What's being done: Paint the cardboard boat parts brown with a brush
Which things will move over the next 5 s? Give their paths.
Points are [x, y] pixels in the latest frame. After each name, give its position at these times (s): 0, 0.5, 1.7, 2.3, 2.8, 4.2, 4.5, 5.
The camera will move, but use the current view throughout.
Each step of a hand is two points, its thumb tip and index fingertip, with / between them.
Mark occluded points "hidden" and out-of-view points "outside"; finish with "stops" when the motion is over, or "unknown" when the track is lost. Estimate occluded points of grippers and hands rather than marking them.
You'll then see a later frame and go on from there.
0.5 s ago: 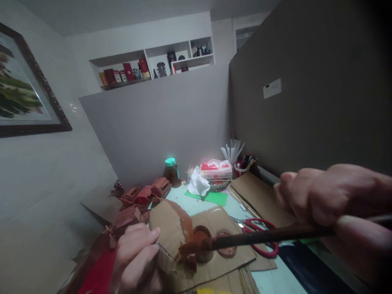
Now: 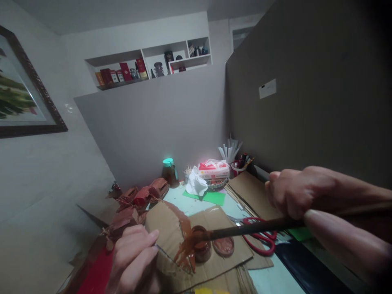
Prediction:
long dark paintbrush: [288, 223] [299, 216] [271, 197] [279, 195] [287, 187] [260, 199] [287, 184] [281, 230]
partly painted cardboard boat part: [170, 241] [174, 242] [176, 242] [175, 241] [174, 238] [168, 233] [166, 229] [166, 231]
left hand: [179, 240]/[163, 237] [160, 249]/[163, 258] [158, 247]/[161, 262] [165, 251]/[164, 261] [164, 249]/[160, 256] [155, 240]/[156, 243] [153, 238]/[155, 237] [154, 236]/[153, 235]
right hand: [298, 202]/[299, 215] [271, 199]/[282, 224] [265, 177]/[265, 200] [273, 170]/[270, 194] [278, 165]/[276, 188] [263, 171]/[260, 194] [276, 163]/[275, 185] [273, 211]/[271, 223]

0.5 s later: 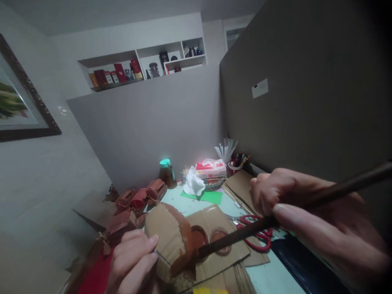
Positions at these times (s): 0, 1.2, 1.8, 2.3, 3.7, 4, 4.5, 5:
long dark paintbrush: [285, 214] [261, 196] [267, 194] [275, 185] [250, 198] [275, 183] [268, 228] [278, 214]
partly painted cardboard boat part: [169, 243] [172, 244] [171, 243] [170, 240] [164, 235] [162, 231] [163, 232] [160, 231]
left hand: [155, 251]/[159, 260] [154, 249]/[158, 264] [160, 253]/[159, 262] [160, 251]/[156, 258] [151, 242]/[152, 245] [150, 241]/[151, 240] stops
right hand: [260, 198]/[271, 221] [254, 177]/[255, 199] [261, 170]/[260, 193] [266, 165]/[265, 187] [251, 171]/[250, 193] [264, 163]/[265, 184] [261, 209]/[259, 221] [287, 198]/[287, 217]

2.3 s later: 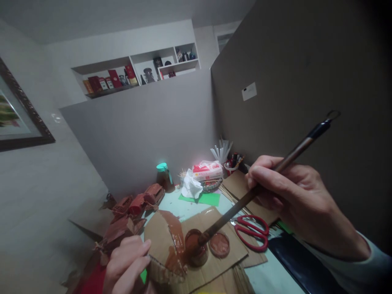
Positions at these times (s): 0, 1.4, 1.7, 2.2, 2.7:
long dark paintbrush: [260, 186] [238, 200] [261, 183] [254, 228] [263, 214]
partly painted cardboard boat part: [165, 246] [160, 241] [157, 237] [158, 239] [155, 237]
left hand: [154, 258]/[151, 266] [147, 250]/[146, 253] [145, 248]/[146, 247] stops
right hand: [251, 166]/[252, 188] [237, 174]/[239, 195] [250, 165]/[252, 186] [248, 210]/[246, 222] [270, 198]/[271, 217]

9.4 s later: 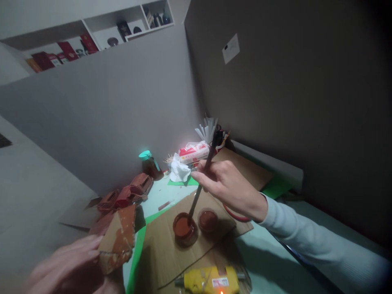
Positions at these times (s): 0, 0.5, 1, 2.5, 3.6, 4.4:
long dark paintbrush: [203, 180] [200, 184] [208, 167] hidden [232, 192] [233, 209]
partly painted cardboard boat part: hidden hidden [125, 228] [136, 226] [139, 231] [138, 231]
right hand: [193, 172]/[210, 184] [189, 179]/[203, 192] [196, 157]/[210, 175] unknown

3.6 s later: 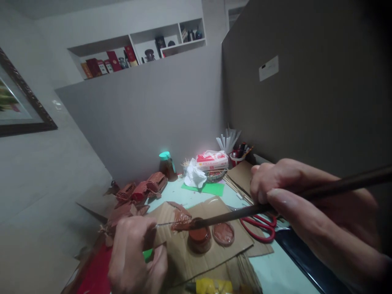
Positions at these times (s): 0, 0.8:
long dark paintbrush: [288, 201] [285, 217]
right hand: [270, 186]/[268, 209] [272, 202]/[276, 215]

